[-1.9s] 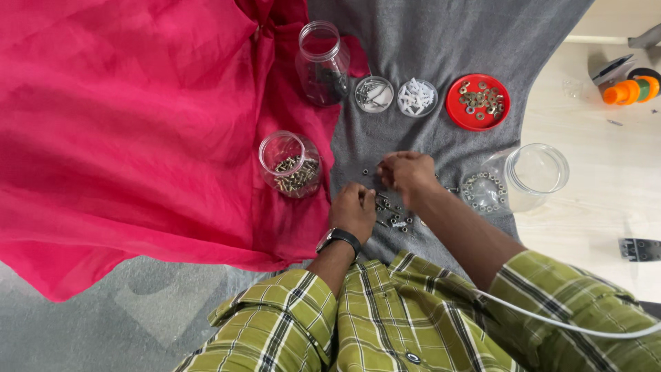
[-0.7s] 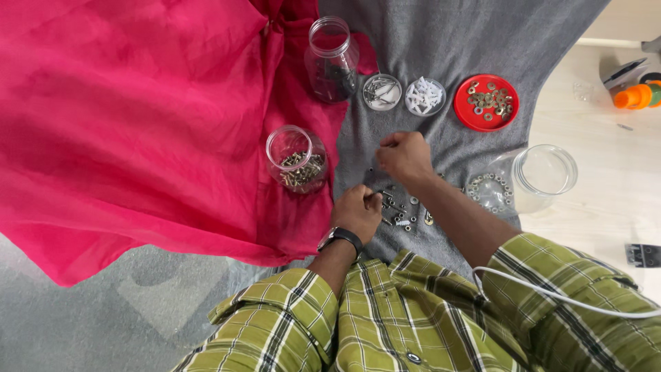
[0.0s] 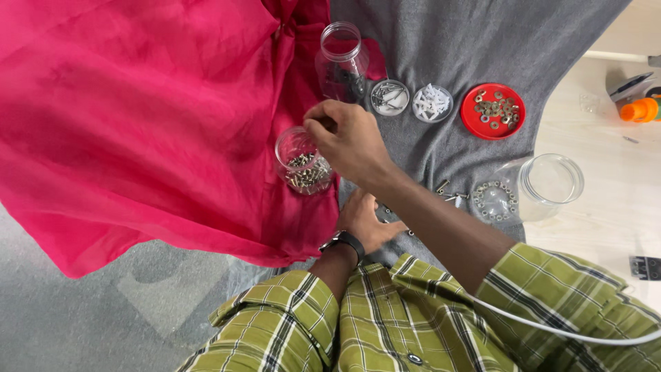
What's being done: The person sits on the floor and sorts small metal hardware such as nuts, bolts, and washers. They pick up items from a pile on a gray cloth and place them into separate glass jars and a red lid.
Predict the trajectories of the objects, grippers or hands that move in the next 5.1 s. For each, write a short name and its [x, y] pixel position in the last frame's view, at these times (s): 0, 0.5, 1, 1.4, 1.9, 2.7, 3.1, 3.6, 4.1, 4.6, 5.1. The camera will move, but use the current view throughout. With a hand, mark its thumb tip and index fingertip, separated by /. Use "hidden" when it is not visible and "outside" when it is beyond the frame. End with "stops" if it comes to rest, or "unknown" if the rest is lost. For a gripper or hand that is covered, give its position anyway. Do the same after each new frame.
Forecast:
pile of mixed nuts, bolts and washers: [398, 210] [396, 205] [388, 200] [384, 198] [388, 199] [393, 196] [394, 198] [394, 198] [387, 196] stops
left hand: [406, 225]/[380, 192] [398, 223]/[384, 196] [387, 219]/[387, 198] [384, 202]/[381, 180] [384, 203]/[386, 188] [385, 208]/[383, 190] [371, 207]/[361, 190] [405, 225]/[363, 187] [401, 237]/[362, 186] [381, 229]/[362, 187] [408, 245]/[358, 189]
right hand: [312, 125]/[310, 123] [407, 216]/[434, 195] [386, 210]/[394, 206] [391, 199]/[387, 190] [391, 193]/[390, 198] [403, 213]/[411, 191] [425, 208]/[434, 191] [412, 224]/[437, 188] [406, 208]/[411, 180] [397, 216]/[410, 187] [407, 211]/[429, 186]

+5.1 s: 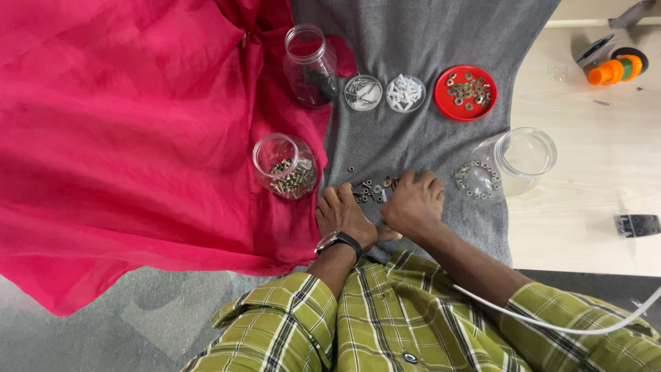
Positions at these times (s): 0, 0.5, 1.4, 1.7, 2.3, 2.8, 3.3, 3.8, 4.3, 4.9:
pile of mixed nuts, bolts and washers: [374, 191] [372, 191] [373, 194] [372, 194] [367, 190] [357, 197] [359, 197] stops
left hand: [398, 238]/[343, 188] [368, 227]/[343, 185] [396, 244]/[343, 189] [397, 246]/[340, 189] [386, 249]/[335, 193] [386, 253]/[333, 194] [387, 252]/[331, 195] [386, 251]/[333, 195] [385, 252]/[330, 195] [392, 252]/[330, 196]
right hand: [394, 205]/[413, 177] [388, 212]/[402, 183] [399, 203]/[409, 172] [397, 214]/[412, 195] [368, 223]/[356, 228] [370, 185]/[358, 179] [363, 206]/[344, 189] [353, 208]/[346, 200] [377, 215]/[384, 175] [382, 192]/[374, 177]

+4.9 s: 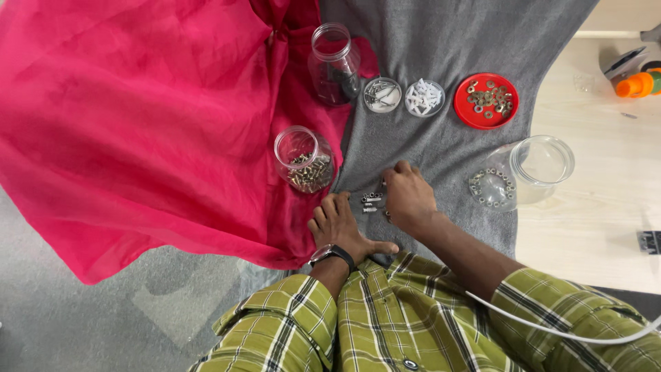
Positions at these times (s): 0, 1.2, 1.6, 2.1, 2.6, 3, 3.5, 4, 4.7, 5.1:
white plastic wall plug: [370, 210] [369, 207] [365, 198] [391, 158] [424, 113] hidden hidden hidden hidden hidden
left hand: [401, 255]/[341, 195] [371, 211]/[368, 202] [368, 202]/[361, 199] [382, 216]/[371, 201] [378, 216]/[366, 207] [375, 213]/[366, 203] [370, 215]/[366, 198] [378, 210]/[373, 199] [378, 212]/[376, 201] [381, 206]/[377, 197]
right hand: [394, 193]/[387, 179] [383, 191]/[384, 174] [370, 194]/[366, 192] [395, 150]/[394, 150] [449, 124]/[456, 110] [385, 173]/[387, 171] [374, 215]/[376, 195] [388, 205]/[386, 195] [389, 211]/[389, 195] [391, 206]/[385, 191]

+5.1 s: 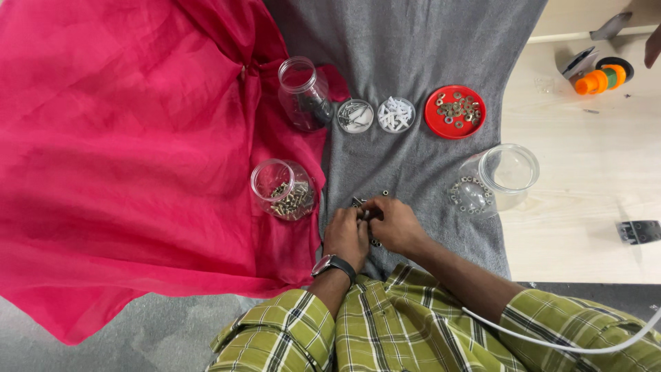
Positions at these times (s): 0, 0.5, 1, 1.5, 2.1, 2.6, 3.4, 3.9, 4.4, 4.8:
pile of mixed nuts, bolts and washers: [365, 215] [365, 215] [361, 211] [364, 211] [366, 220] [357, 233] stops
flat metal washer: hidden hidden hidden hidden hidden [368, 207] [421, 117] [425, 113] stops
right hand: [373, 221]/[366, 207] [374, 219]/[371, 205] [370, 218]/[366, 201] [369, 222]/[369, 207] [374, 214]/[375, 208] [371, 209]/[370, 204] [409, 138]/[407, 133] [385, 162]/[380, 152] [365, 221]/[369, 211] [364, 217]/[368, 213]

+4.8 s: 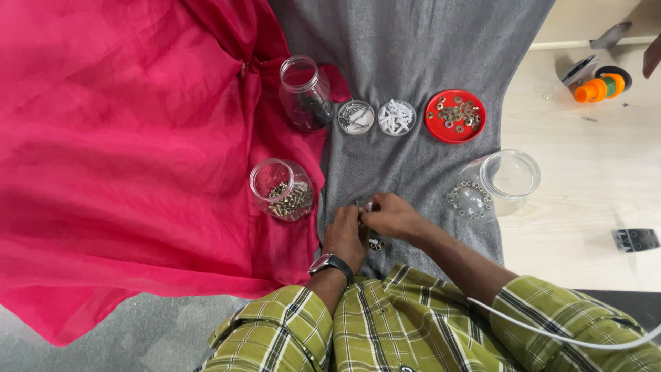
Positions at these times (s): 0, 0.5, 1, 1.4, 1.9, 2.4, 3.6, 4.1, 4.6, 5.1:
small steel hex nut: hidden hidden hidden hidden [358, 208] [370, 206] [496, 150] hidden hidden hidden
right hand: [365, 217]/[370, 214] [365, 212]/[368, 213] [366, 211]/[369, 214] [354, 213]/[369, 214] [361, 211]/[366, 205] [371, 202]/[377, 197] [499, 152]/[502, 152] [375, 220]/[378, 203] [371, 226]/[372, 207] [370, 223]/[379, 203]

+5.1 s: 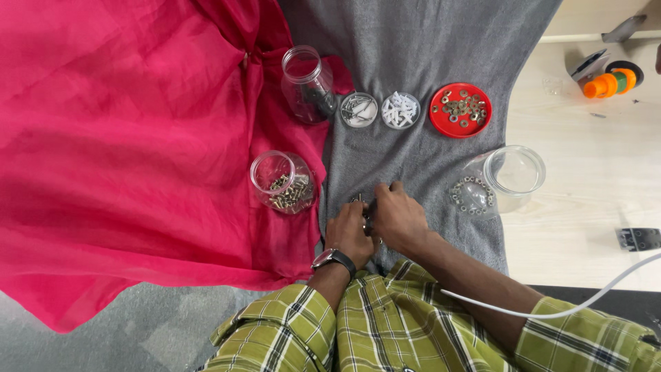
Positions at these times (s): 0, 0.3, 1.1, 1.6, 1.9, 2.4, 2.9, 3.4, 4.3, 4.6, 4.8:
left hand: [371, 234]/[365, 206] [370, 221]/[369, 206] [376, 226]/[369, 212] [370, 224]/[365, 209] [366, 230]/[362, 208] [365, 222]/[359, 210] [367, 231]/[359, 210] [367, 223]/[361, 209] [368, 220]/[361, 213] [365, 212]/[358, 210] [361, 209]/[355, 208]
right hand: [374, 218]/[383, 199] [376, 215]/[382, 196] [374, 210]/[381, 199] [373, 213]/[379, 203] [369, 217]/[374, 205] [371, 216]/[373, 206] [372, 215]/[369, 207] [371, 218]/[369, 206] [375, 217]/[371, 209] [373, 214]/[369, 211] [369, 216]/[366, 212]

